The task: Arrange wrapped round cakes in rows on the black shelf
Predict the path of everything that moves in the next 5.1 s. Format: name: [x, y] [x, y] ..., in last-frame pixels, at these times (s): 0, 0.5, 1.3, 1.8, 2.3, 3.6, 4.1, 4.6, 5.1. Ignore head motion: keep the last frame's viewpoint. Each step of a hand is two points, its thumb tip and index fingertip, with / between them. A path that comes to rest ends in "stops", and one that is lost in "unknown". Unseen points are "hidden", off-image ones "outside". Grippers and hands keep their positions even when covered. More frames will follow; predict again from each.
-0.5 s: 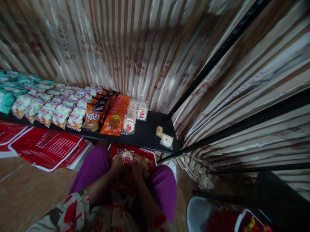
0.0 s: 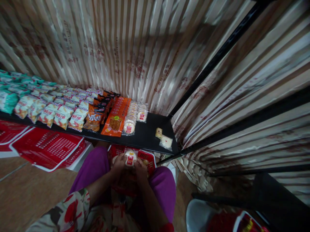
wrapped round white cake with red label: [130, 158] [134, 156] [139, 145] [141, 140] [143, 136] [144, 125] [143, 121] [143, 118] [143, 118]
right hand: [135, 161]/[133, 159] [139, 158]/[137, 155] [143, 147]/[143, 144] [145, 142]/[145, 141] [147, 139]/[146, 137] [148, 129]/[148, 128] [147, 124]/[147, 123] [147, 121]/[147, 121] [147, 120]/[147, 120]

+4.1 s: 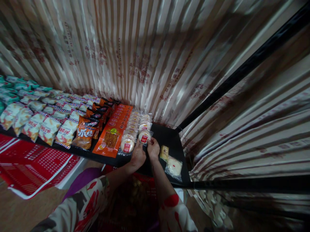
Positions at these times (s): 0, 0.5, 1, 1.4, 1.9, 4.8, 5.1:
left hand: [141, 152]/[144, 142] [142, 148]/[144, 138] [142, 147]/[143, 137] [144, 149]/[145, 139] [132, 152]/[139, 146] [112, 131]/[114, 123] [125, 141]/[127, 133]
right hand: [149, 140]/[149, 139] [149, 136]/[149, 135] [149, 135]/[149, 134] [150, 136]/[151, 134] [151, 136]/[152, 133] [130, 111]/[128, 109] [142, 124]/[142, 123]

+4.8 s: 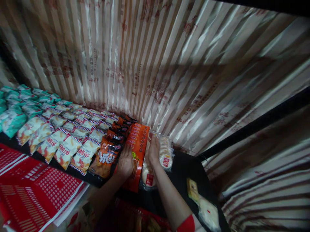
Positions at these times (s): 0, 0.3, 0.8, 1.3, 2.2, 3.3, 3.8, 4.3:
left hand: [131, 157]/[133, 147] [148, 172]/[149, 162] [160, 181]/[162, 172] [160, 181]/[161, 169] stops
right hand: [155, 136]/[150, 133] [169, 154]/[166, 150] [160, 150]/[157, 144] [158, 142]/[155, 137] [151, 141]/[150, 137] [148, 140]/[149, 136] stops

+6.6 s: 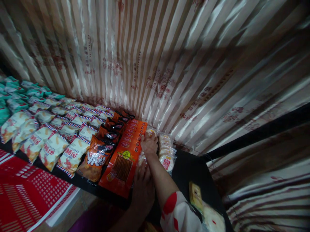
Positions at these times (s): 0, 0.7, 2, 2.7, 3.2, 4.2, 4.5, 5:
left hand: [154, 181]/[155, 169] [154, 181]/[154, 169] [154, 182]/[154, 169] [155, 188]/[158, 174] [137, 170]/[143, 166] [141, 135]/[144, 129] [144, 137]/[145, 130] [144, 137]/[146, 131]
right hand: [143, 136]/[146, 133] [143, 136]/[146, 134] [143, 136]/[146, 133] [146, 151]/[144, 144] [149, 157]/[147, 150] [150, 167]/[150, 156] stops

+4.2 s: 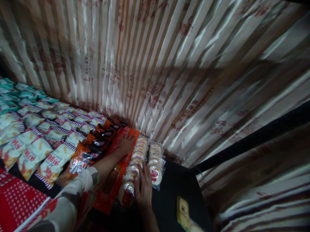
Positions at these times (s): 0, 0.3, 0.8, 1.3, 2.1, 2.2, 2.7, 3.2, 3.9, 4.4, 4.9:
left hand: [132, 143]/[135, 137] [134, 146]/[136, 138] [135, 145]/[137, 139] [134, 145]/[137, 138] [129, 199]/[136, 187] [124, 208]/[134, 194] [129, 212]/[135, 198] [136, 212]/[139, 201] [134, 209]/[139, 200] stops
right hand: [137, 178]/[138, 166] [137, 178]/[138, 166] [137, 177]/[138, 166] [137, 178]/[138, 166] [137, 178]/[139, 166] [138, 177]/[139, 165] [140, 178]/[140, 167] [139, 159]/[141, 152] [137, 154]/[138, 149] [139, 148]/[140, 142] [140, 148]/[141, 142]

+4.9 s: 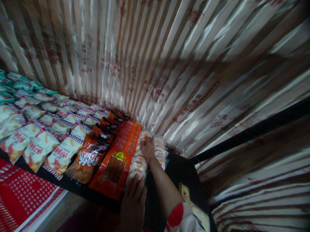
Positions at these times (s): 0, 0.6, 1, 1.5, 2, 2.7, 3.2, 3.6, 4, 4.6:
wrapped round white cake with red label: [161, 164] [161, 164] [161, 164] [161, 164] [161, 164] [158, 164] [155, 162] stops
left hand: [145, 195]/[147, 190] [143, 196]/[147, 191] [145, 208]/[151, 203] outside [160, 223]/[165, 213] [164, 185]/[163, 169] [158, 181]/[161, 169] [159, 181]/[161, 169] [160, 186]/[162, 175] [155, 227]/[157, 214]
right hand: [144, 141]/[144, 135] [148, 141]/[148, 136] [166, 158]/[168, 152] [167, 180]/[169, 171] [174, 167]/[171, 160] unknown

